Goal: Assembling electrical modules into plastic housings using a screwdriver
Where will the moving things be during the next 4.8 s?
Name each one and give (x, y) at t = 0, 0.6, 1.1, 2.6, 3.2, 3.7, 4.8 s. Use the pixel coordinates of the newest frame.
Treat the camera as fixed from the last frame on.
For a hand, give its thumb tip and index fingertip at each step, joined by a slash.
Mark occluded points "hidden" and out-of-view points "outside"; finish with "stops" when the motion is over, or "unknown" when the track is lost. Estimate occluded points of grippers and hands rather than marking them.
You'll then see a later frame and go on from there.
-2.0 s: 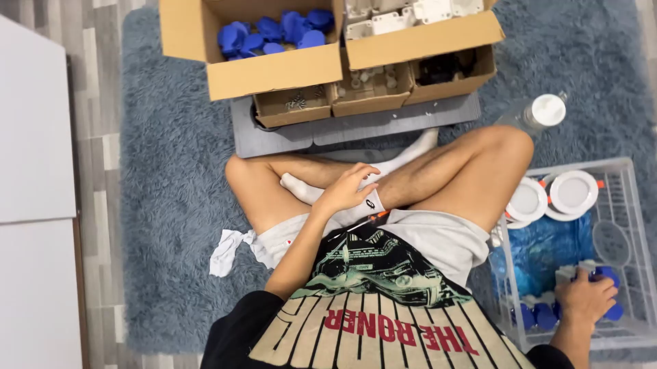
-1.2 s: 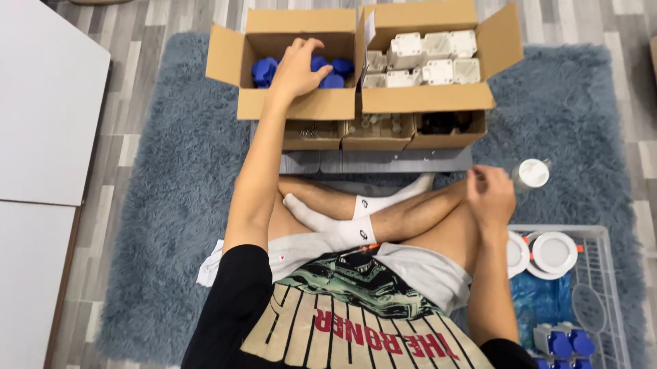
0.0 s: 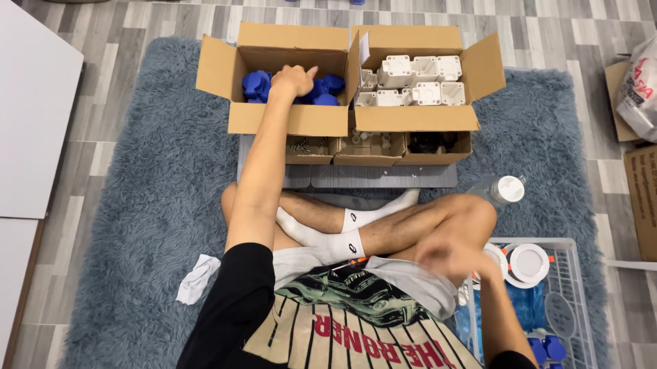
blue flip-lid socket module: hidden (305, 73) (318, 127) (338, 179) (339, 178) (339, 175) (338, 167)
black rubber gasket: hidden hidden hidden hidden hidden (433, 152) (358, 191)
left hand: (313, 69)/(300, 80) (302, 79)/(300, 61) (322, 149)/(311, 113) (345, 191)/(346, 174) (347, 190)/(345, 173) (347, 188)/(343, 169) (344, 191)/(347, 188)
right hand: (430, 271)/(421, 265) (389, 338)/(385, 329) (390, 308)/(383, 306) (407, 135)/(426, 145) (427, 143)/(434, 137) (429, 151)/(429, 145) (371, 196)/(369, 191)

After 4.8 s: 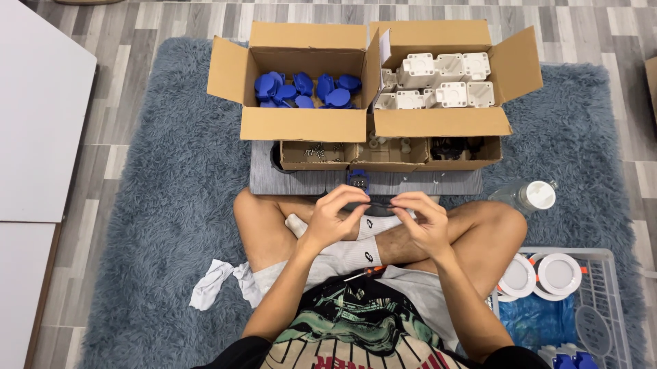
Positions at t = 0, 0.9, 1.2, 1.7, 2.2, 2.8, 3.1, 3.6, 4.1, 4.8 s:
black rubber gasket: (380, 204) (378, 205) (374, 197) (366, 188) (363, 186) stops
left hand: (366, 204)/(369, 201) (366, 208)/(369, 208) (363, 205)/(363, 204) (356, 191)/(358, 190) (355, 190)/(356, 191) (354, 192)/(356, 194) (354, 194)/(355, 196) (362, 197)/(351, 183) stops
right hand: (393, 208)/(392, 204) (388, 209)/(388, 206) (385, 205)/(385, 202) (376, 190)/(375, 189) (371, 187)/(369, 186) (371, 191)/(370, 191) stops

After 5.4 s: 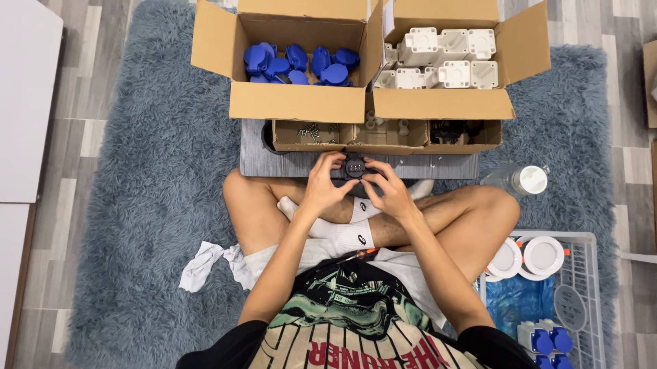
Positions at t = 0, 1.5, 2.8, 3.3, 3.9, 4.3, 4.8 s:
blue flip-lid socket module: (354, 167) (357, 190) (326, 189) (318, 185) (357, 211) (367, 221) (365, 215)
black rubber gasket: (354, 168) (357, 193) (329, 190) (322, 186) hidden hidden hidden
white plastic housing: (420, 45) (420, 45) (425, 48) (444, 57) (379, 208) (378, 220) (373, 215)
left hand: (355, 182)/(343, 157) (350, 187)/(352, 186) (326, 207)/(320, 174) (319, 204)/(313, 170) (364, 228)/(357, 197) (369, 234)/(372, 212) (369, 233)/(368, 205)
right hand: (364, 179)/(364, 178) (368, 182)/(367, 180) (439, 59)/(417, 32) (426, 70)/(455, 30) (369, 225)/(375, 193) (365, 235)/(370, 201) (366, 228)/(370, 197)

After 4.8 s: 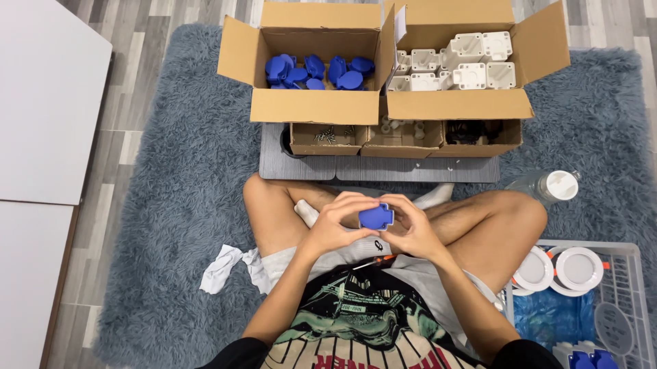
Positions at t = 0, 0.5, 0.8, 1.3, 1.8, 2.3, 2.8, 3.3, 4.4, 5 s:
blue flip-lid socket module: (375, 217) (367, 214) (359, 208) (331, 201) (326, 202) (326, 201) (329, 202) (327, 201) (339, 206) (356, 218)
white plastic housing: (382, 216) (375, 214) (367, 205) (343, 193) (338, 194) (338, 194) (340, 195) (338, 194) (346, 199) (357, 206)
small white cable gland: hidden hidden hidden hidden hidden hidden hidden (396, 129) (365, 207) (377, 207)
left hand: (377, 234)/(376, 205) (373, 227)/(371, 203) (366, 214)/(359, 185) (343, 201)/(334, 179) (336, 199)/(331, 181) (336, 197)/(331, 180) (339, 197)/(335, 181) (336, 196)/(332, 180) (347, 203)/(342, 184) (370, 225)/(359, 197)
right hand: (377, 233)/(380, 201) (371, 230)/(375, 200) (364, 223)/(366, 191) (374, 177)/(375, 144) (381, 133)/(391, 139) (380, 128)/(393, 122) (378, 120)/(394, 117) (401, 133)/(396, 122) (365, 210)/(363, 203) (372, 213)/(374, 207)

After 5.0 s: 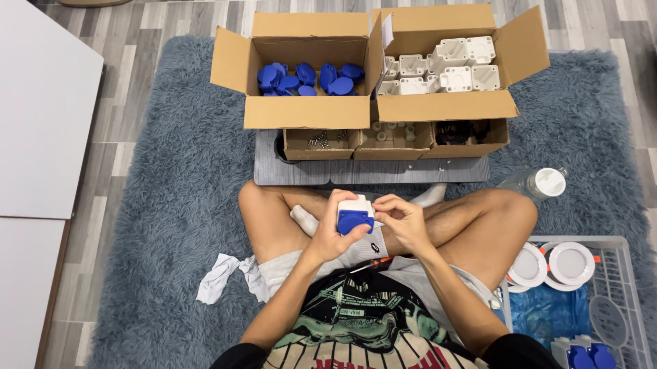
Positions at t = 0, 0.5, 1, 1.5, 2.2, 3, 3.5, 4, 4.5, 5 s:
blue flip-lid socket module: (354, 221) (370, 232) (373, 243) (350, 204) (355, 172) stops
white plastic housing: (355, 209) (367, 216) (373, 227) (354, 195) (356, 180) stops
small white cable gland: (375, 211) (372, 205) (370, 199) (367, 193) hidden hidden hidden hidden hidden hidden
orange-handled screwdriver: (374, 264) (374, 264) (374, 264) (374, 264) (363, 268) (353, 271) (372, 257) (364, 227) (371, 191) (386, 130)
left hand: (369, 228)/(357, 201) (384, 236)/(371, 205) (384, 249)/(390, 222) (363, 211)/(356, 185) (367, 186)/(352, 160) (370, 182)/(351, 159) (355, 200)/(344, 180) (347, 208)/(347, 200) (310, 192)/(303, 193) (335, 187)/(325, 174)
right hand: (370, 217)/(372, 211) (381, 202)/(371, 213) (374, 197)/(368, 220) (370, 221)/(374, 233) (350, 274)/(344, 267) (353, 275)/(353, 271) (361, 247)/(355, 244) (371, 230)/(359, 221) (395, 193)/(399, 179) (420, 138)/(447, 120)

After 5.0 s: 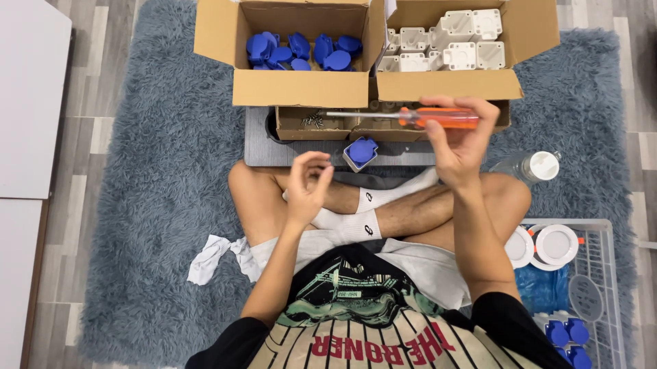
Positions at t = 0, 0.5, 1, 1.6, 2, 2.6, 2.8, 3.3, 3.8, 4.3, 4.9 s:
orange-handled screwdriver: (407, 117) (371, 111) (368, 116) (373, 119) (400, 114) (417, 113) (423, 112) (429, 117) (434, 123) (430, 134) (425, 118)
small metal screw: hidden hidden hidden hidden (328, 120) (332, 118) (336, 115) (339, 123) (344, 132) (355, 156) (380, 148)
left hand: (333, 168)/(322, 153) (367, 168)/(362, 144) (375, 169)/(366, 146) (374, 169)/(363, 145) (330, 132)/(314, 110) (330, 118)/(335, 110) (329, 113)/(333, 110) (338, 124)/(340, 121) (337, 135)/(343, 132) (354, 157)/(357, 153) (370, 177)/(365, 147)
right hand: (429, 119)/(461, 100) (376, 115)/(390, 94) (370, 119)/(380, 97) (379, 121)/(389, 98) (421, 112)/(446, 89) (444, 111)/(475, 91) (449, 111)/(482, 92) (460, 113)/(491, 93) (464, 120)/(495, 98) (447, 129)/(486, 88) (438, 112)/(468, 80)

